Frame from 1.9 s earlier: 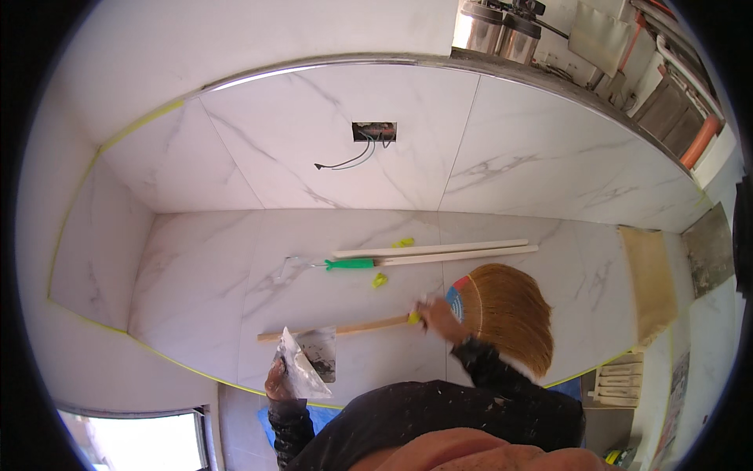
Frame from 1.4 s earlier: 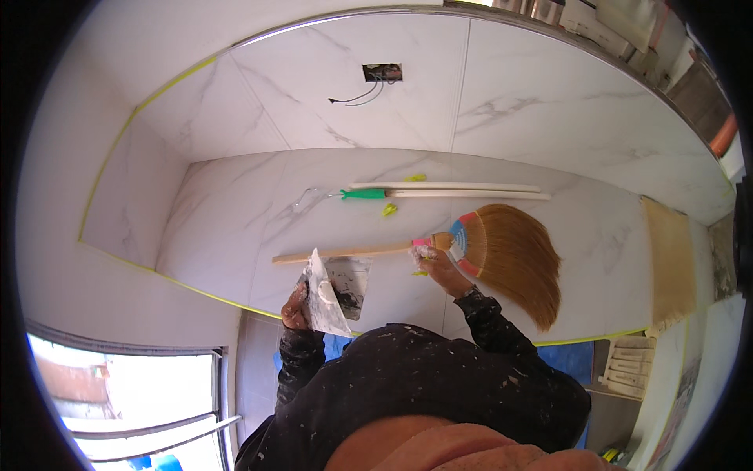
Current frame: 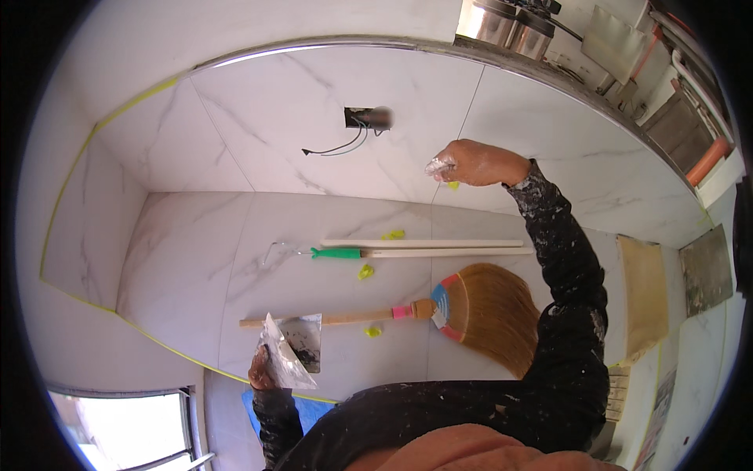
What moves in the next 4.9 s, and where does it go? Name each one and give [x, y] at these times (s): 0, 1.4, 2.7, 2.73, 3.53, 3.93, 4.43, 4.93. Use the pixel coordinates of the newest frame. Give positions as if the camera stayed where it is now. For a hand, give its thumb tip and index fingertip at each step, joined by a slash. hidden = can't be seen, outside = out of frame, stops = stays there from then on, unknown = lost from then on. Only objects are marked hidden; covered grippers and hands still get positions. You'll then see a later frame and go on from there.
small scrap of yellow masking tape: [453, 185] [412, 287] stops
left hand: [258, 355]/[270, 335] [265, 352]/[278, 333] [270, 356]/[277, 340] [269, 356]/[278, 339] [274, 350]/[284, 331] [275, 356]/[283, 337] stops
right hand: [432, 163]/[442, 159] [449, 47]/[455, 53] [439, 52]/[449, 60] [439, 51]/[449, 59] [431, 46]/[444, 55] [429, 47]/[442, 56] [426, 49]/[441, 56] [439, 37]/[440, 48]

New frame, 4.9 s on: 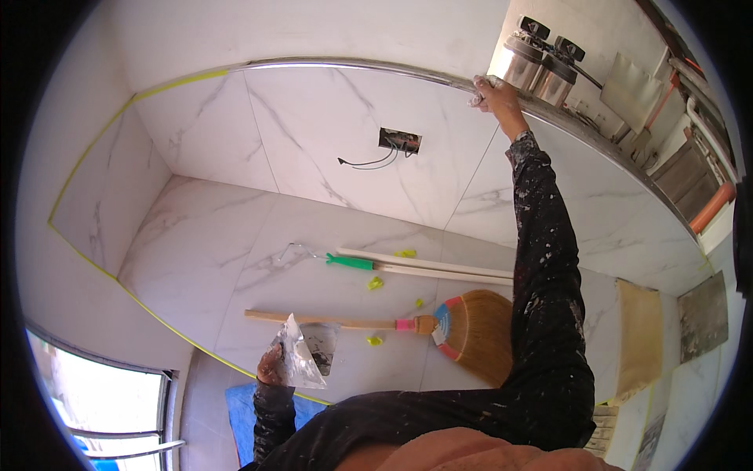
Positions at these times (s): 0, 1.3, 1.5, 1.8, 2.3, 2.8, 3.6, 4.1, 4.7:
pair of plaster-smeared metal putty knives: [306, 351] [297, 361] [295, 365] [296, 361] [337, 363] [379, 360] [435, 382] outside outside
left hand: [275, 349]/[284, 332] [263, 359]/[274, 346] [266, 367]/[277, 351] [266, 364]/[277, 354] [303, 369]/[316, 352] [343, 347]/[358, 343] [419, 384]/[435, 376] [477, 467]/[492, 463] outside
right hand: [475, 76]/[474, 86] [431, 100]/[454, 73] [418, 99]/[436, 69] [361, 181]/[374, 184] [415, 355]/[412, 357] [441, 359]/[437, 349] [436, 454]/[436, 439] outside outside

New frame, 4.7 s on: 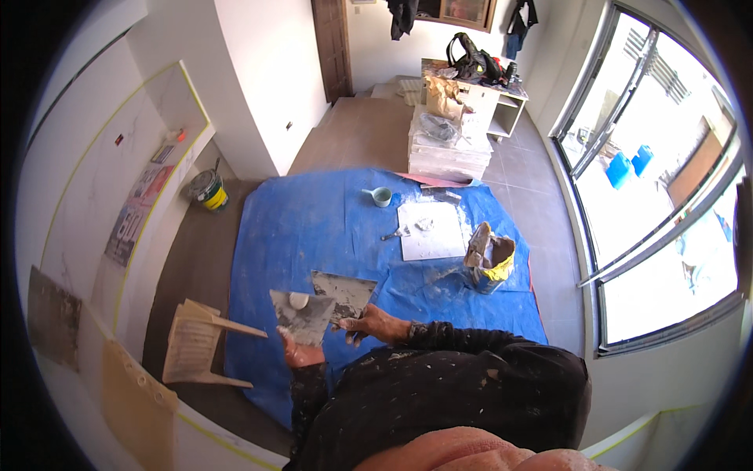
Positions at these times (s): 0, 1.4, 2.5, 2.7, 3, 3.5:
pair of plaster-smeared metal putty knives: [321, 307] [394, 186] [372, 95] [366, 83] [375, 71] [404, 58]
left hand: [281, 331]/[291, 313] [251, 28]/[259, 20] outside outside [337, 33]/[335, 35] [320, 82]/[318, 82]
right hand: [345, 323]/[340, 324] [379, 198]/[386, 196] [368, 98]/[366, 100] [362, 87]/[360, 88] [371, 74]/[369, 75] [399, 60]/[398, 61]

